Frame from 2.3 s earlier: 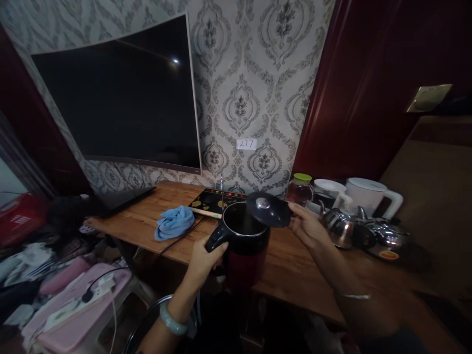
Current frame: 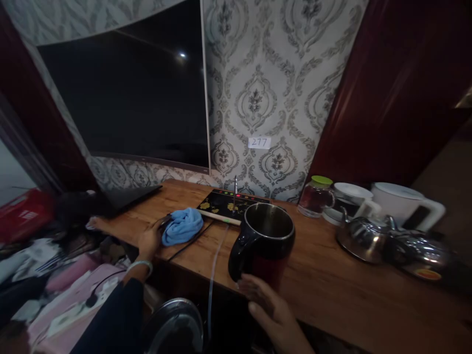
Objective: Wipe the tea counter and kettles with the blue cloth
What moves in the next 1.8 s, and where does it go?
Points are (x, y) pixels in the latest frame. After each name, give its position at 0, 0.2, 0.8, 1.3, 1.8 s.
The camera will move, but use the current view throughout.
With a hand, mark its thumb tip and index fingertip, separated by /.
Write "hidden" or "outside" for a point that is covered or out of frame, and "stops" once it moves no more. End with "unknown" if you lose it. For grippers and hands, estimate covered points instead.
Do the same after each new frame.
red and black electric kettle: (265, 246) (265, 246) (274, 252) (262, 239) (248, 233)
left hand: (162, 226)/(165, 219) (164, 229)/(168, 221) (157, 237)/(153, 224) (157, 227)/(152, 217) (198, 230)/(200, 226)
right hand: (249, 302)/(241, 278) (243, 294)/(240, 271) (250, 281)/(257, 260) (268, 261)/(266, 251) (262, 245)/(258, 242)

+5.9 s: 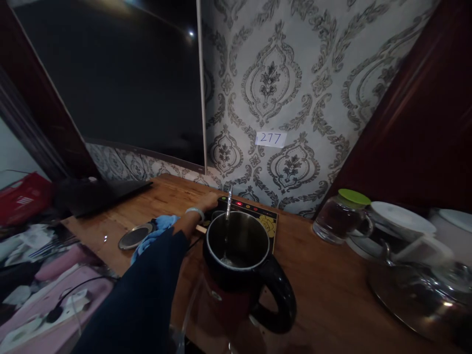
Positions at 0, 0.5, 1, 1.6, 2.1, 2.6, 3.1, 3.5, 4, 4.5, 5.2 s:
blue cloth: (155, 234) (155, 234) (161, 245) (106, 244) (99, 319) (110, 321) (175, 292) (180, 288) (180, 288) (180, 282) (180, 280)

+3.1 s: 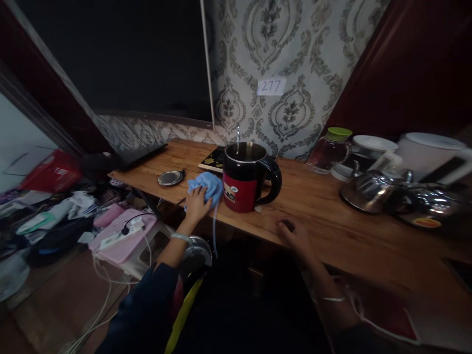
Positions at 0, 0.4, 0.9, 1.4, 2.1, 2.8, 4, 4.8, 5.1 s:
right hand: (280, 223)/(278, 224) (280, 223)/(277, 223) (281, 223)/(278, 223) (282, 223)/(279, 222) (259, 198)/(266, 183) (261, 193)/(261, 180) (279, 218)/(275, 216) (279, 218)/(275, 219) (278, 217)/(274, 215)

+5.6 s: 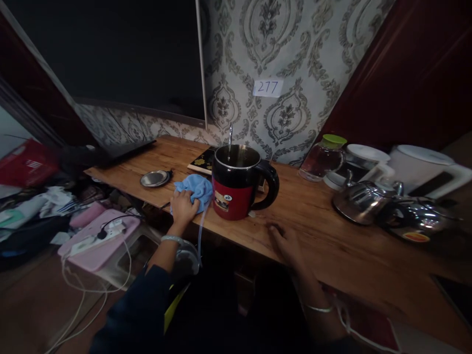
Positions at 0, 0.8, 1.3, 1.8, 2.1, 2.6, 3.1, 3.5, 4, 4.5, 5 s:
right hand: (271, 226)/(266, 222) (266, 249)/(261, 234) (257, 257)/(252, 239) (246, 251)/(241, 235) (239, 248)/(235, 231) (248, 251)/(244, 236) (230, 247)/(229, 230) (248, 243)/(247, 231) (251, 256)/(250, 239) (258, 254)/(258, 238) (232, 247)/(233, 231)

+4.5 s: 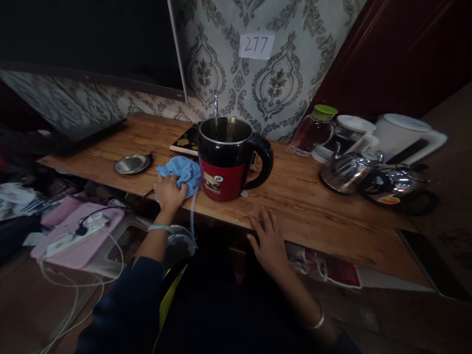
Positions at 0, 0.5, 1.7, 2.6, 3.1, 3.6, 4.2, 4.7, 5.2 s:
right hand: (251, 233)/(250, 217) (225, 229)/(224, 213) (224, 228)/(223, 214) (232, 233)/(232, 219) (249, 238)/(245, 223) (251, 233)/(251, 219) (257, 230)/(257, 216) (253, 221)/(254, 208) (264, 233)/(262, 219)

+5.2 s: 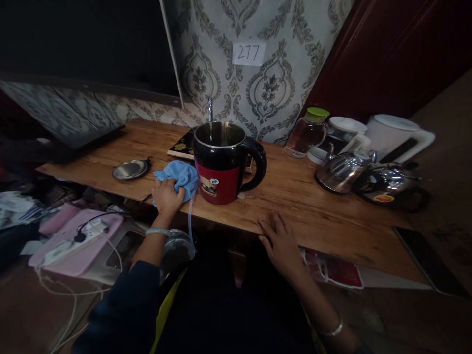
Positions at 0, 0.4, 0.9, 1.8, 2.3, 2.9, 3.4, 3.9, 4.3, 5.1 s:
right hand: (261, 234)/(259, 220) (253, 239)/(253, 222) (227, 233)/(228, 217) (246, 224)/(242, 217) (271, 207)/(273, 214) (270, 207)/(265, 215) (269, 207)/(267, 216) (267, 211)/(268, 218) (268, 211)/(265, 217) (268, 210)/(265, 215)

